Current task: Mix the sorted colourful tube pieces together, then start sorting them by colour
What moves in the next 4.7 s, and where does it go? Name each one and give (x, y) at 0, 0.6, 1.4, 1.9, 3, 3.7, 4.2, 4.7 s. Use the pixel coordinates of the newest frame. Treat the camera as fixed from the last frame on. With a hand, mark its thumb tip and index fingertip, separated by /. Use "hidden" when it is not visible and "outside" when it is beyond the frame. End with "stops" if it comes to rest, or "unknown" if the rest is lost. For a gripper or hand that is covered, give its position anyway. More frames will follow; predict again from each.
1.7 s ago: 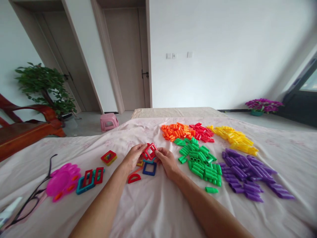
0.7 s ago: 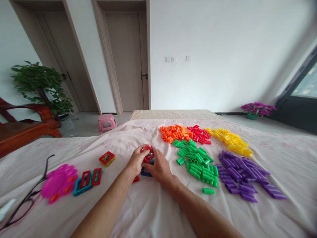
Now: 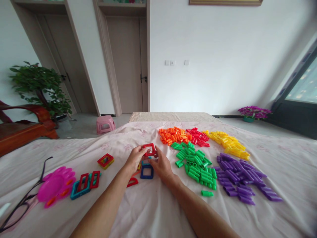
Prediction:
red and yellow square tile stack: (105, 161) (105, 161) (105, 161) (108, 159) (144, 141) (150, 144) stops
left hand: (149, 147)/(150, 147) (145, 151)/(143, 143) (146, 154)/(147, 146) (110, 166)/(109, 151) (148, 144)/(141, 138) (151, 142)/(147, 141) (149, 146)/(149, 142) (152, 149)/(149, 141)
right hand: (151, 160)/(155, 146) (157, 160)/(156, 147) (155, 159)/(153, 148) (155, 159)/(153, 150) (159, 158)/(156, 149) (155, 160)/(155, 146) (155, 160)/(155, 145) (157, 159)/(158, 145)

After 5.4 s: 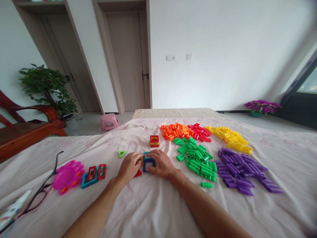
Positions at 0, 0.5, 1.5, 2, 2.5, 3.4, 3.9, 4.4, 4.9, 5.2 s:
blue and teal square tiles: (90, 179) (90, 179) (90, 179) (90, 179) (90, 177) (108, 161) (122, 157) (142, 160) (152, 156) (154, 158)
teal triangle tile: hidden hidden hidden hidden hidden (114, 152) (122, 158) (131, 165) (140, 172) (140, 172)
yellow rectangular tile: hidden hidden hidden hidden hidden (114, 169) (124, 171) hidden hidden hidden
left hand: (140, 161)/(146, 156) (144, 164)/(150, 157) (149, 170)/(150, 159) (134, 157)/(137, 154) (91, 182)/(89, 179) (109, 162)/(109, 165) (120, 157)/(120, 159) (140, 158)/(139, 161) (143, 154)/(146, 154) (143, 163)/(145, 159)
right hand: (147, 170)/(145, 156) (151, 162)/(148, 159) (153, 157)/(151, 159) (157, 152)/(156, 157) (156, 153)/(154, 157) (156, 154)/(154, 156) (156, 154)/(153, 156) (142, 171)/(144, 151) (148, 163)/(150, 150) (152, 165)/(152, 153)

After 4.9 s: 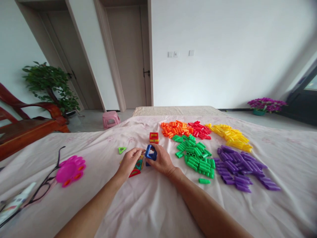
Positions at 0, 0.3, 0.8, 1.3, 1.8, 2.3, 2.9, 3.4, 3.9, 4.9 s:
dark blue square tile: (149, 163) (149, 163) (150, 161) (153, 149) stops
blue and teal square tiles: (151, 153) (153, 154) (151, 158) (154, 147) stops
teal triangle tile: (138, 167) (138, 167) (139, 162) (138, 164) (138, 164) (138, 164) (138, 165) (145, 161) (147, 160) hidden
yellow rectangular tile: hidden hidden (118, 166) (118, 166) (118, 166) (118, 166) (118, 166) (117, 168) (114, 170) (126, 153)
left hand: (142, 151)/(145, 151) (142, 159)/(145, 155) (143, 163)/(146, 157) (134, 154)/(139, 151) (136, 159)/(137, 156) (130, 156)/(132, 155) (125, 164)/(129, 157) (121, 169)/(124, 162) (120, 168)/(120, 168) (132, 152)/(132, 152)
right hand: (147, 159)/(149, 146) (151, 162)/(151, 149) (150, 167)/(147, 151) (156, 152)/(155, 143) (153, 152)/(150, 147) (153, 152)/(148, 151) (139, 172)/(134, 163) (146, 157)/(144, 155) (143, 163)/(143, 156) (144, 161)/(143, 157)

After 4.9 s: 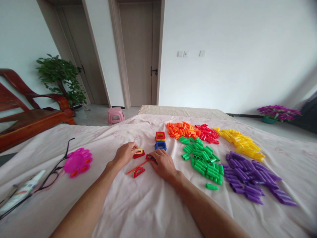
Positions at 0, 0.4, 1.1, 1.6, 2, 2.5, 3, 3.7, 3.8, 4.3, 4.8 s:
red rectangular tile: (150, 157) (150, 157) (150, 157) (149, 159) (142, 160) (138, 164) stops
lime green triangle tile: (127, 146) (127, 146) (127, 146) (127, 146) (127, 146) (127, 146) (127, 146) (127, 146) (127, 146) (127, 147) (139, 144)
left hand: (137, 149)/(138, 150) (137, 148)/(138, 147) (143, 152)/(140, 153) (148, 154)/(145, 160) (142, 157)/(138, 160) (133, 161)/(129, 165) (137, 155)/(138, 151) (139, 157)/(136, 154) (139, 155)/(136, 151) (128, 149)/(127, 144) (139, 145)/(138, 143)

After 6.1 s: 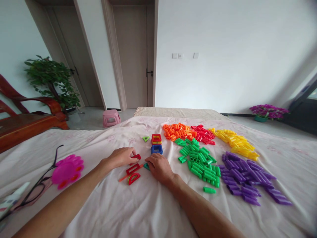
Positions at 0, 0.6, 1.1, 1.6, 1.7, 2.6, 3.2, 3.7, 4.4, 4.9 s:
red rectangular tile: (136, 157) (143, 149) (147, 144) stops
red rectangular tile: (133, 169) (133, 169) (133, 169) (134, 169) (134, 169) (137, 146) (147, 140) (147, 141) stops
teal triangle tile: (147, 166) (147, 166) (148, 166) (149, 164) (154, 155) (166, 150) hidden hidden hidden hidden
thin orange stick: (127, 176) (127, 176) (127, 176) (127, 176) (127, 176) (127, 176) (127, 176) (127, 176) (136, 165) (141, 171)
left hand: (136, 161)/(134, 156) (142, 152)/(141, 150) (148, 148)/(144, 144) (135, 162)/(134, 159) (136, 165)/(134, 161) (139, 147)/(139, 147) (146, 140)/(146, 140) (151, 144)/(146, 141) (140, 164)/(137, 160) (138, 177)/(137, 176)
right hand: (149, 162)/(145, 162) (149, 162)/(145, 162) (147, 171)/(144, 163) (149, 168)/(146, 160) (154, 160)/(152, 151) (167, 151)/(165, 148) stops

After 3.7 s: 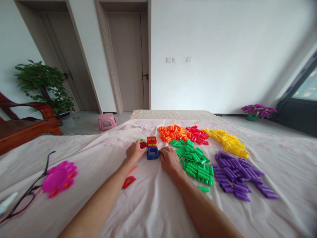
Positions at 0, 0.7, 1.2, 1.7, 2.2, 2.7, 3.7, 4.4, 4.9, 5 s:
teal triangle tile: hidden hidden hidden hidden hidden hidden (160, 156) (160, 158) (157, 162) (155, 163)
red semicircle tile: (129, 182) (129, 182) (131, 179) (134, 178) (133, 180) (149, 171) stops
thin orange stick: (132, 171) (131, 167) (136, 173) (140, 168) (140, 168) hidden hidden hidden hidden hidden
left hand: (146, 147)/(141, 143) (135, 167)/(132, 164) (133, 181)/(132, 179) (136, 174)/(139, 167) (132, 184)/(133, 179) (143, 172)/(148, 170) (145, 175)/(145, 172) (146, 174)/(144, 172) stops
right hand: (161, 154)/(159, 152) (161, 154)/(159, 151) (161, 155)/(159, 152) (161, 155)/(159, 152) (161, 155)/(158, 152) (161, 156)/(158, 152) (160, 158)/(159, 152) (160, 161)/(158, 150) (155, 163)/(153, 151) (154, 162)/(153, 153)

